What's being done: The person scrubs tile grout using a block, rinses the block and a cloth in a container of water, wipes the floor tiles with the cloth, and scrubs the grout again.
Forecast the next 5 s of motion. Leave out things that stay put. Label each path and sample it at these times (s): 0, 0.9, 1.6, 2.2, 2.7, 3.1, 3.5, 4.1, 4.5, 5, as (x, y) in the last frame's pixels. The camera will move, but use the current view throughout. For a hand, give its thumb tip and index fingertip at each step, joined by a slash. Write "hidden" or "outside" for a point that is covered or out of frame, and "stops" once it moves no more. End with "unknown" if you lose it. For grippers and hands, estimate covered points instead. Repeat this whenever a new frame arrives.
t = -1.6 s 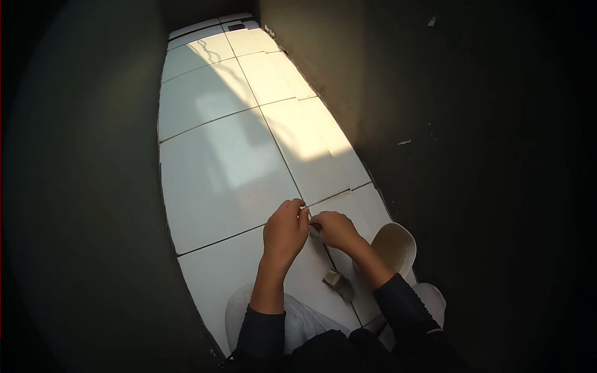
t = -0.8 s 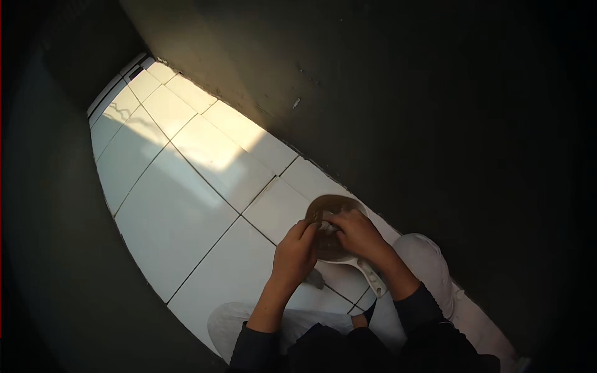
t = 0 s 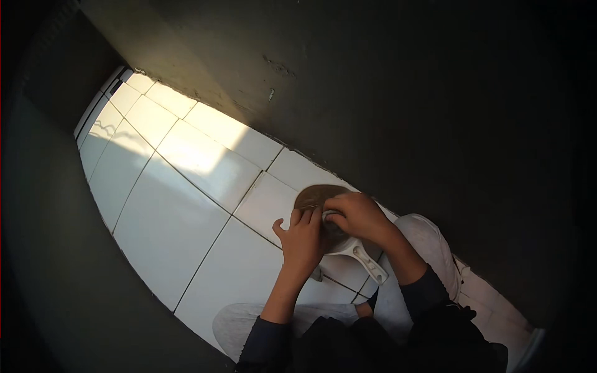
left hand: (313, 229)/(316, 214) (312, 234)/(316, 221) (316, 230)/(314, 219) (309, 226)/(309, 215) (307, 226)/(309, 215) (306, 225)/(308, 216) (304, 223)/(306, 215) (312, 228)/(309, 221) (313, 227)/(309, 222) (352, 255)/(353, 251)
right hand: (332, 220)/(327, 212) (336, 224)/(324, 218) (328, 228)/(324, 217) (323, 223)/(313, 208) (329, 228)/(312, 210) (326, 227)/(314, 212) (326, 225)/(312, 208) (328, 227)/(320, 203) (324, 229)/(318, 208) (327, 222)/(319, 208)

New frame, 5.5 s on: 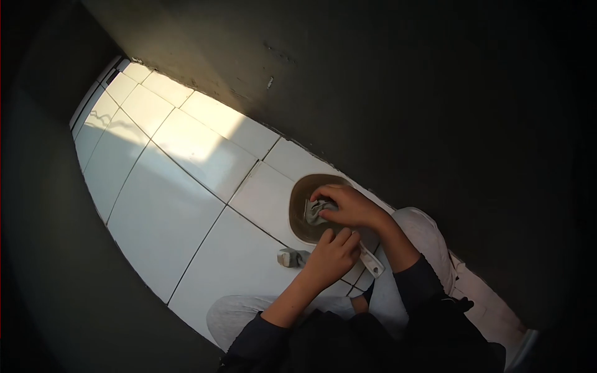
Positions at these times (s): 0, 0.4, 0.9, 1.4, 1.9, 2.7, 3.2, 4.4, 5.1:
small crumpled grey cloth: (318, 211) (318, 207) (317, 209) (315, 211) (315, 200) (314, 199) (321, 206) (325, 197) (367, 212)
block wrapped in grey fabric: (292, 258) (292, 258) (292, 258) (292, 258) (292, 258) (292, 258) (292, 258) (290, 273) (208, 292)
left hand: (350, 254)/(352, 247) (342, 250)/(342, 246) (315, 226)/(316, 218) (314, 227)/(313, 226) (313, 223)/(314, 223) (314, 221)/(316, 217) (314, 213)/(317, 203) (279, 267)/(281, 242) (220, 288)/(198, 274)
right hand: (323, 213)/(314, 200) (317, 215)/(310, 195) (321, 214)/(306, 199) (322, 216)/(308, 200) (324, 211)/(315, 200) (317, 207)/(311, 200) (310, 207)/(312, 202) (328, 209)/(333, 167) (366, 210)/(360, 209)

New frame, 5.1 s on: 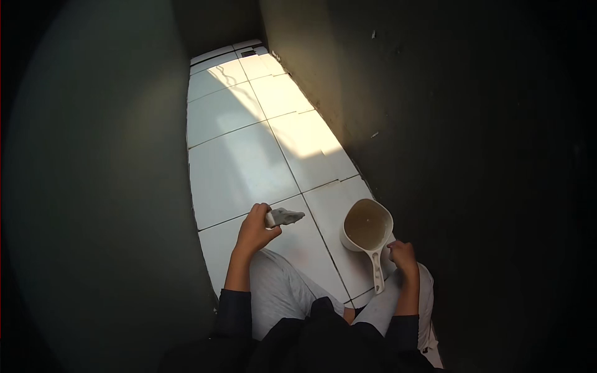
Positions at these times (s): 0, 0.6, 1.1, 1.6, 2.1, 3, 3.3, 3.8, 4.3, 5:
white plastic water dipper: (368, 227) (362, 224) (277, 208) (237, 211) stops
small crumpled grey cloth: (391, 246) hidden hidden hidden (307, 197) (308, 215) (318, 237) (335, 268) (349, 268) (329, 226)
block wrapped in grey fabric: (283, 217) (209, 235) (197, 232) (197, 242) (223, 246) stops
left hand: (278, 229)/(269, 212) (208, 246)/(195, 238) (197, 244)/(183, 236) (201, 248)/(186, 245) (232, 252)/(214, 241) (299, 214)/(298, 206) (288, 221)/(289, 215) (288, 223)/(289, 217) (288, 214)/(288, 208) (285, 208)/(286, 204)
right hand: (391, 243)/(387, 244) (373, 241)/(373, 249) (295, 219)/(302, 228) (254, 218)/(264, 232) (307, 193)/(305, 187) (313, 219)/(308, 217) (323, 239)/(318, 237) (340, 270)/(335, 268) (359, 276)/(345, 263) (323, 222)/(328, 221)

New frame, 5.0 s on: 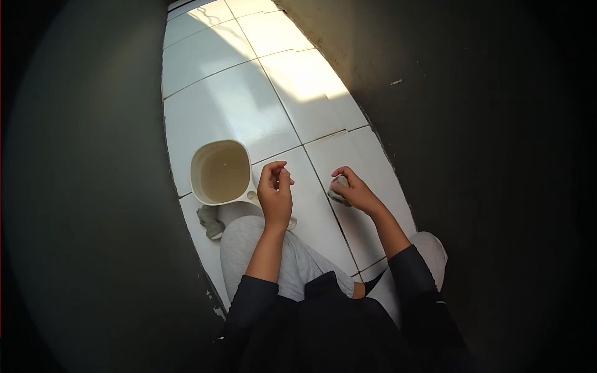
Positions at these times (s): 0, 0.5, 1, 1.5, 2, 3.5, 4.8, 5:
small crumpled grey cloth: (338, 190) (300, 147) (335, 228) (307, 133) (337, 126) (213, 172) (218, 184) (223, 161)
left hand: (284, 170)/(284, 164) (287, 169)/(288, 164) (285, 170)/(287, 165) (294, 175)/(296, 170) (298, 177)/(301, 173) (249, 189)/(240, 177) stops
right hand: (332, 185)/(337, 183) (303, 155)/(301, 145) (341, 233)/(337, 228) (313, 149)/(305, 140) (334, 140)/(330, 134) (225, 188)/(214, 180) (214, 188)/(222, 182) (208, 189)/(224, 187)

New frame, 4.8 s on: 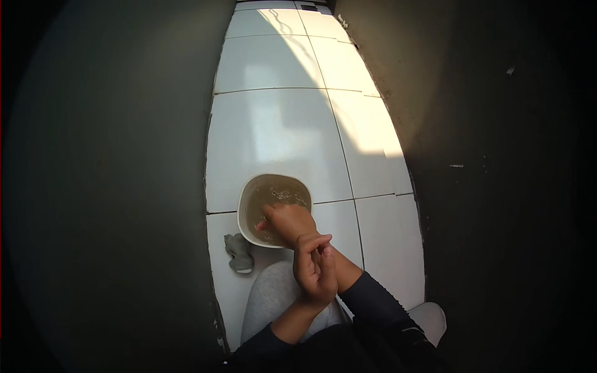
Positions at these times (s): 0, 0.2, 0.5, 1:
small crumpled grey cloth: (266, 218) (280, 197) (268, 217) hidden
right hand: (261, 223)/(271, 217) (255, 223)/(272, 224) (256, 221)/(273, 233) (263, 217)/(274, 220)

